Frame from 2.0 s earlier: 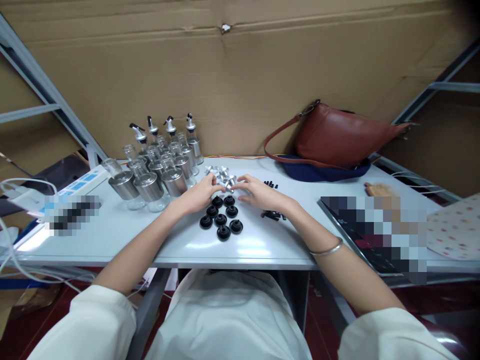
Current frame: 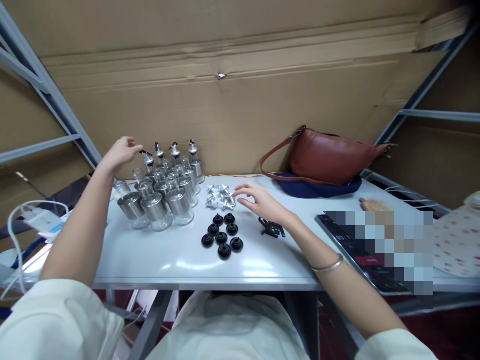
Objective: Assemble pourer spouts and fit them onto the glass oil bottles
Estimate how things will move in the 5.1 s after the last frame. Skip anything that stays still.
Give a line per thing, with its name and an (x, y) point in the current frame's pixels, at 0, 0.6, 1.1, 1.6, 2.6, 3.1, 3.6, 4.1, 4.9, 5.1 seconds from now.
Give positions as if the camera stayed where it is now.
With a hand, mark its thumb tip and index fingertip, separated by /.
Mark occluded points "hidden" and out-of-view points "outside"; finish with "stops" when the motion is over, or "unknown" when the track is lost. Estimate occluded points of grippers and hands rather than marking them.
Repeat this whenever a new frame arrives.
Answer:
glass oil bottle with steel sleeve: (153, 176) (124, 137) (226, 266) (259, 265) (260, 277) (254, 270) (122, 129) (148, 164) (153, 171) (155, 174)
silver pourer spout: (149, 158) (97, 107) (224, 230) (263, 236) (266, 234) (288, 207) (294, 216) (274, 214) (241, 208) (238, 196)
black round stopper: (150, 164) (103, 115) hidden hidden hidden (287, 218) (288, 225) (270, 223) hidden hidden
black flip lever: (144, 152) (78, 90) (216, 210) (266, 223) (270, 219) (287, 213) (300, 208) (277, 204) (244, 195) (242, 183)
left hand: (143, 147)/(136, 141) (91, 95)/(92, 94) (219, 219)/(221, 214) (262, 240)/(267, 224) (268, 249)/(275, 235) (251, 260)/(267, 236) (104, 94)/(88, 80) (150, 145)/(144, 137) (188, 153)/(183, 140) (248, 208)/(239, 186)
right hand: (238, 199)/(231, 199) (267, 196)/(256, 192) (280, 241)/(268, 227) (268, 242)/(260, 216) (272, 248)/(261, 222) (311, 207)/(280, 205) (301, 219)/(286, 214) (273, 218)/(269, 215) (238, 204)/(248, 213) (237, 188)/(248, 200)

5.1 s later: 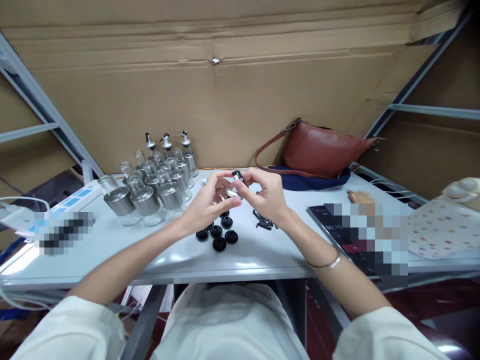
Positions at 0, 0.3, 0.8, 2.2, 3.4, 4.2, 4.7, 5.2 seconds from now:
silver pourer spout: (234, 188) (233, 196) (237, 208) (235, 208) (233, 200) stops
black flip lever: (238, 175) (235, 186) hidden (246, 203) hidden hidden hidden hidden
left hand: (244, 200)/(235, 179) (233, 193)/(230, 204) (246, 215)/(239, 219) (241, 214)/(236, 204) (233, 205)/(234, 199) (228, 201)/(228, 199) (228, 202)/(228, 201) (231, 205)/(230, 198)
right hand: (233, 180)/(244, 193) (230, 194)/(230, 187) (239, 205)/(242, 205) (246, 210)/(244, 211) (234, 194)/(247, 204) (269, 186)/(269, 187) (272, 196)/(264, 195) (252, 188)/(252, 189)

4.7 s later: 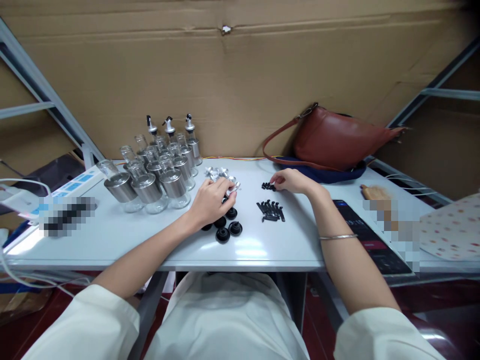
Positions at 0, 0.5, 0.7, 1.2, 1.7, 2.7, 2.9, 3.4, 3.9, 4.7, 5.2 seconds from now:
silver pourer spout: (234, 188) (236, 189) (236, 191) (244, 190) (240, 186) (235, 177) (239, 181) (245, 183) (249, 164) (260, 151) (261, 150)
black round stopper: hidden (228, 193) (228, 192) (237, 189) (234, 185) (231, 177) (233, 180) (237, 180) (218, 165) (230, 169) (241, 205)
left hand: (233, 192)/(233, 191) (236, 196)/(235, 189) (239, 200)/(236, 188) (236, 195)/(239, 185) (236, 189)/(231, 185) (234, 174)/(229, 187) (234, 181)/(230, 182) (230, 181)/(235, 174) (214, 164)/(215, 164) (226, 168)/(229, 170) (236, 203)/(244, 206)
right hand: (278, 187)/(270, 186) (258, 179)/(259, 180) (241, 191)/(241, 191) (243, 190)/(246, 201) (239, 188)/(244, 197) (238, 176)/(236, 181) (240, 176)/(245, 189) (243, 180)/(249, 192) (252, 167)/(249, 166) (262, 155)/(260, 163) (263, 155)/(259, 162)

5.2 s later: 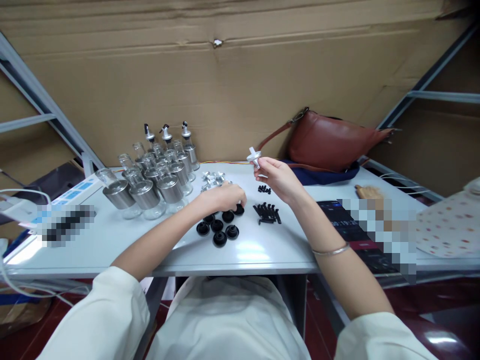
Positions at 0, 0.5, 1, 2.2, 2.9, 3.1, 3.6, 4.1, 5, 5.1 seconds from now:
silver pourer spout: (253, 156) (250, 164) (244, 199) (231, 189) (232, 189) (232, 189) (232, 189) (232, 191) (245, 197) (244, 197)
black round stopper: (239, 209) (235, 217) stops
left hand: (233, 207)/(241, 210) (233, 217)/(240, 214) (218, 192)/(212, 172) (219, 189)/(216, 175) (218, 185)/(215, 172) (217, 183)/(216, 171) (226, 189)/(229, 181) (224, 192)/(229, 184) (243, 218)/(245, 203) (242, 218)/(245, 203)
right hand: (256, 160)/(253, 167) (248, 171)/(249, 175) (246, 190)/(243, 191) (235, 192)/(231, 190) (239, 188)/(234, 187) (236, 184)/(231, 188) (234, 194)/(227, 186) (239, 195)/(233, 194) (246, 196)/(249, 197) (245, 195)/(249, 196)

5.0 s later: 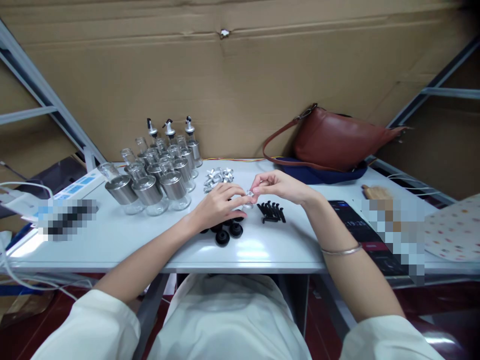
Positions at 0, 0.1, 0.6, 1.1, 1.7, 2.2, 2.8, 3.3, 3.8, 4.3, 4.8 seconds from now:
small black plug: hidden hidden hidden hidden hidden (263, 188) (257, 185) (254, 176) (252, 178) (252, 181) (251, 182)
left hand: (247, 216)/(249, 201) (247, 216)/(249, 201) (243, 210)/(250, 200) stops
right hand: (251, 193)/(254, 194) (250, 193)/(254, 194) (249, 189)/(250, 191) (256, 181)/(255, 184) (268, 188)/(260, 187) (266, 188)/(261, 189) (258, 185)/(255, 184) (251, 181)/(258, 177) (251, 182)/(257, 179) (252, 186)/(259, 184) (251, 187)/(258, 185)

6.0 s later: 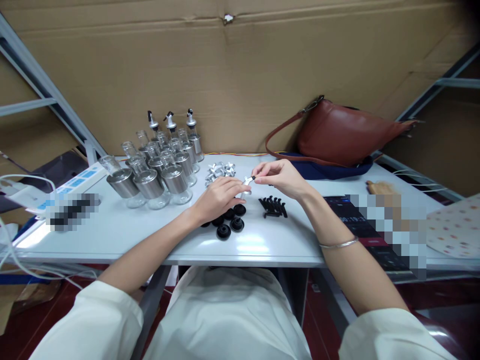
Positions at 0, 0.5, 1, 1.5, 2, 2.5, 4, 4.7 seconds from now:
silver pourer spout: (247, 181) (247, 182) (249, 180) (247, 185) (248, 187) (250, 180) (249, 171) (243, 172)
black round stopper: hidden hidden hidden hidden hidden (230, 199) (230, 174) (232, 173)
left hand: (246, 202)/(249, 191) (247, 203)/(250, 192) (246, 201)/(251, 191) (246, 202)/(250, 191) (242, 198)/(251, 189) (233, 190)/(231, 192) (226, 170)/(224, 173) (228, 169)/(225, 173)
right hand: (254, 183)/(259, 181) (253, 184)/(259, 182) (254, 175)/(257, 177) (246, 184)/(249, 186) (245, 181)/(251, 185) (249, 173)/(252, 177) (255, 169)/(257, 168) (249, 175)/(255, 173)

